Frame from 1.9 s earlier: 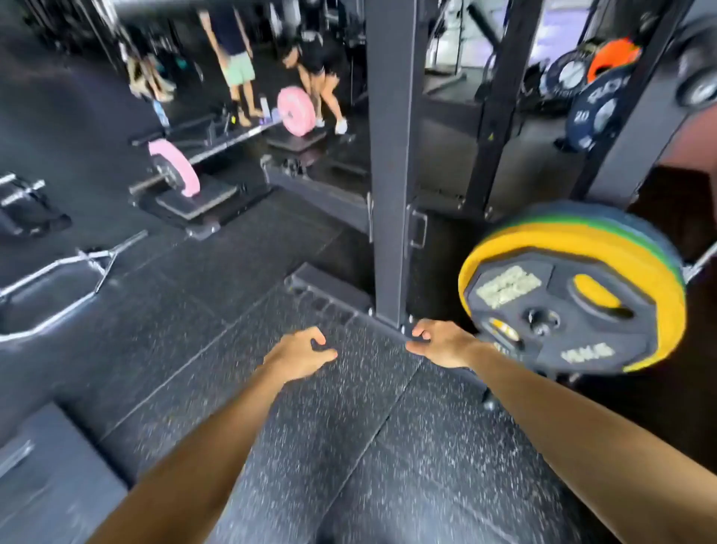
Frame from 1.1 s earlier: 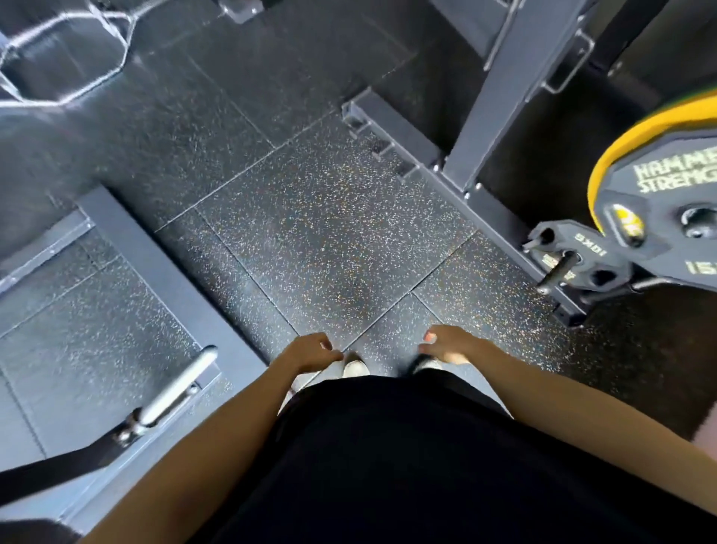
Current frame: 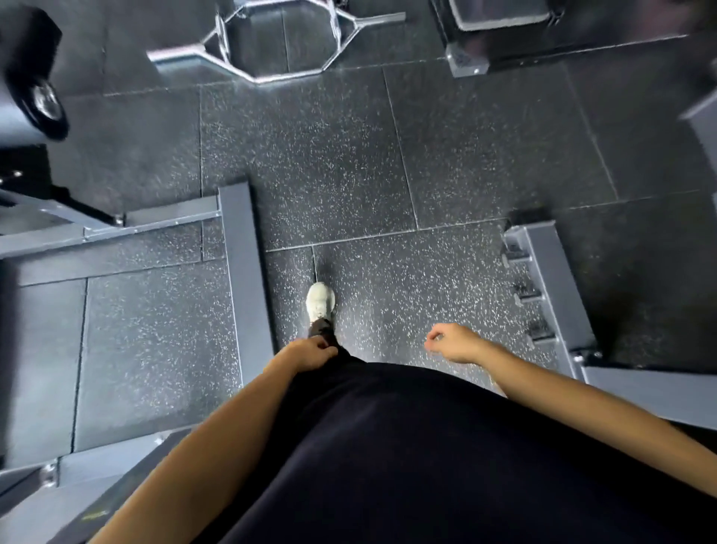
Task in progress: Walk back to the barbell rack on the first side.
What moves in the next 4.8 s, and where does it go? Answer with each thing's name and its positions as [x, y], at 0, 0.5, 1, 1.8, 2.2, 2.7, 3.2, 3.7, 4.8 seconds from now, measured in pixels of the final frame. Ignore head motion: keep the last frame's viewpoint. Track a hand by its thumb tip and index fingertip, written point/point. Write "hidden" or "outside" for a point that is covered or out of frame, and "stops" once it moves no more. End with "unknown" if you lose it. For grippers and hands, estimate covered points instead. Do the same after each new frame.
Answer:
left hand: [337, 345]/[328, 343] [328, 160]/[323, 169] [421, 48]/[410, 57] outside outside outside outside outside outside
right hand: [425, 339]/[428, 337] [411, 185]/[414, 198] [481, 86]/[482, 100] [653, 17]/[645, 34] outside outside outside outside outside

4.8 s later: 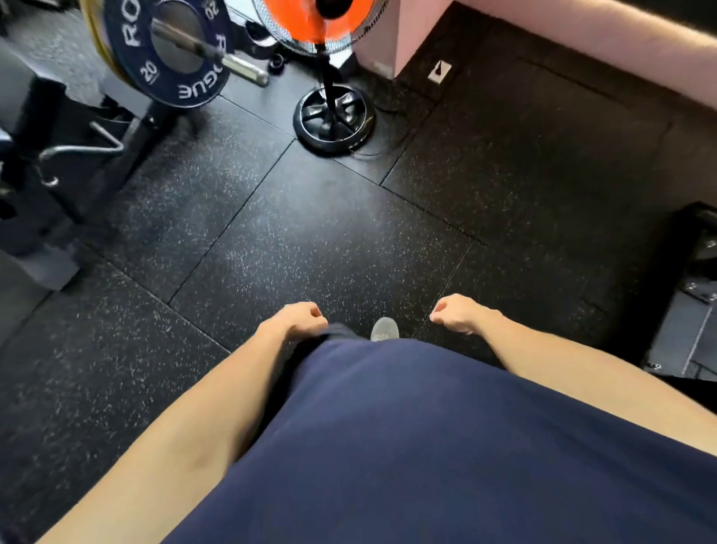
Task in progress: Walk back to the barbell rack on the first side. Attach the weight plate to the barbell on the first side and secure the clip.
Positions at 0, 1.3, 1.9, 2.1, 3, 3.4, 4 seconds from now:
left hand: [324, 316]/[321, 317] outside outside outside outside unknown
right hand: [431, 310]/[433, 312] [527, 13]/[524, 26] [584, 24]/[578, 48] [589, 21]/[581, 51] outside unknown

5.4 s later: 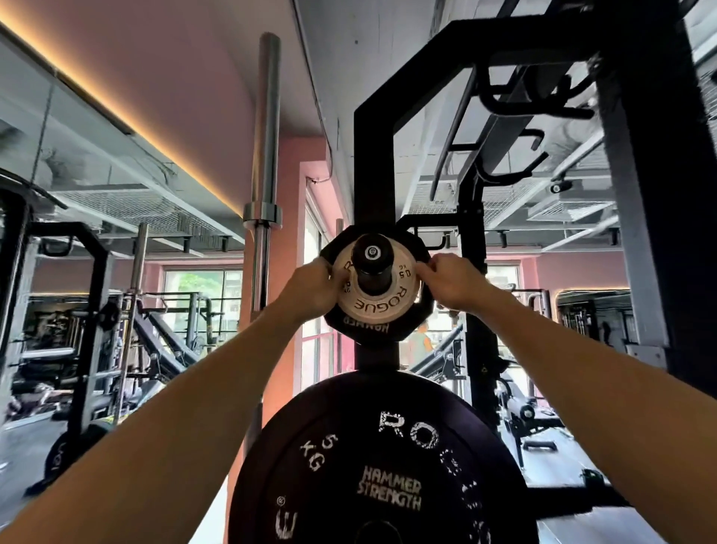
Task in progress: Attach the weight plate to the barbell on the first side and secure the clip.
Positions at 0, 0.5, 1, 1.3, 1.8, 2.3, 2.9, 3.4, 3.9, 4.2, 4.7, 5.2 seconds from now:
small white Rogue weight plate: [378, 280] [374, 270] [400, 291] [531, 306] outside hidden hidden hidden hidden outside outside outside
left hand: [346, 268]/[337, 282] [338, 260]/[329, 263] [344, 286]/[333, 281] [452, 298]/[432, 290] outside unknown
right hand: [412, 262]/[430, 286] [408, 270]/[418, 276] [466, 292]/[477, 299] [639, 311]/[624, 313] outside unknown

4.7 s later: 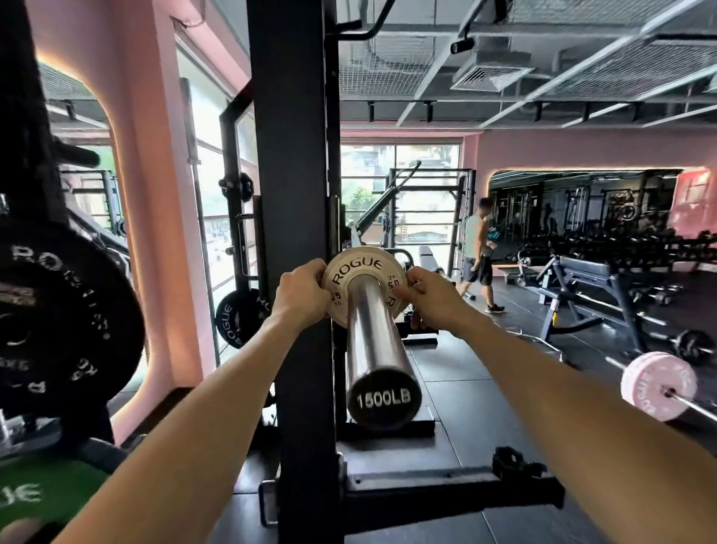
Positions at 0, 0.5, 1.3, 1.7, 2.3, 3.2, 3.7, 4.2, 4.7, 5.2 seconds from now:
small white Rogue weight plate: [364, 284] [362, 267] [358, 261] stops
black barbell collar clip: [507, 462] [507, 462] [507, 462] [507, 462] [507, 462] [519, 456] [581, 454] [585, 414] [551, 445] [402, 409]
left hand: [319, 298]/[326, 290] [325, 278]/[332, 272] unknown
right hand: [396, 287]/[404, 292] [385, 270]/[391, 273] [421, 291]/[427, 285] [523, 337]/[528, 325] [557, 414]/[560, 402] [546, 452]/[543, 454] [610, 445]/[599, 443] [645, 385]/[625, 402] [641, 374]/[607, 457] [482, 382]/[461, 406]

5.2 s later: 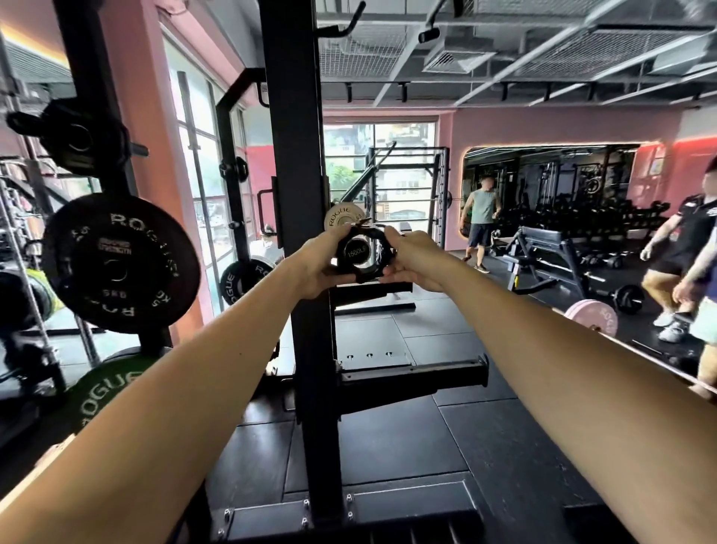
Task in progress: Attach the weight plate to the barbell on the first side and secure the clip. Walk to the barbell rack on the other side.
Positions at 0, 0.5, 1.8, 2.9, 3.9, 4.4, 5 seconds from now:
black barbell collar clip: [363, 251] [359, 248] [347, 219] [345, 217] [348, 216] [348, 220] hidden
left hand: [353, 225]/[360, 242] [353, 229]/[356, 241] [338, 214]/[341, 229] [343, 212]/[345, 226] [344, 208]/[344, 228] [353, 320]/[345, 325] outside
right hand: [381, 227]/[382, 247] [372, 230]/[374, 246] [358, 215]/[360, 227] [343, 203]/[340, 207] [359, 220]/[359, 229] [373, 311]/[373, 318] outside

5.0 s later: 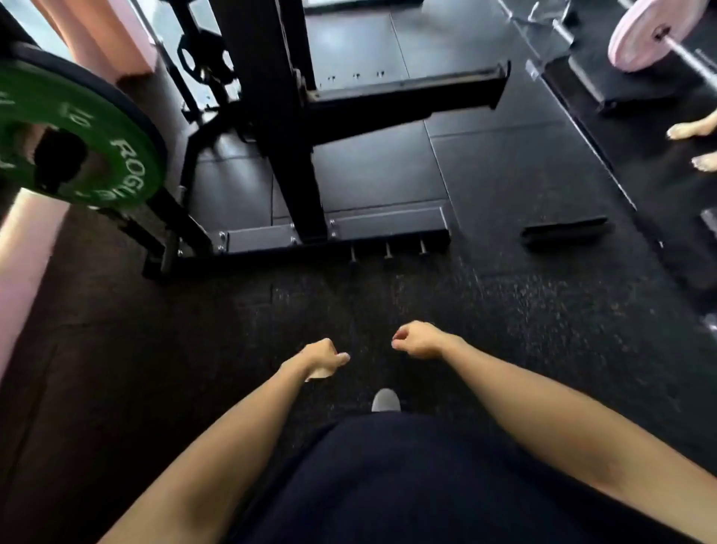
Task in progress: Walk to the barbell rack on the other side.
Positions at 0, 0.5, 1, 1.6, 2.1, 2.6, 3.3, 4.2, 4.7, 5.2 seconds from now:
left hand: [348, 355]/[330, 371] [374, 514]/[351, 514] [449, 445]/[428, 435] [521, 314]/[502, 314] [534, 182]/[517, 186] [547, 97]/[533, 105] [499, 6]/[488, 17] outside outside outside
right hand: [392, 345]/[395, 346] [445, 496]/[447, 491] [528, 465]/[523, 467] [590, 324]/[585, 327] [597, 190]/[593, 198] [599, 102]/[595, 111] outside/[542, 6] outside outside outside

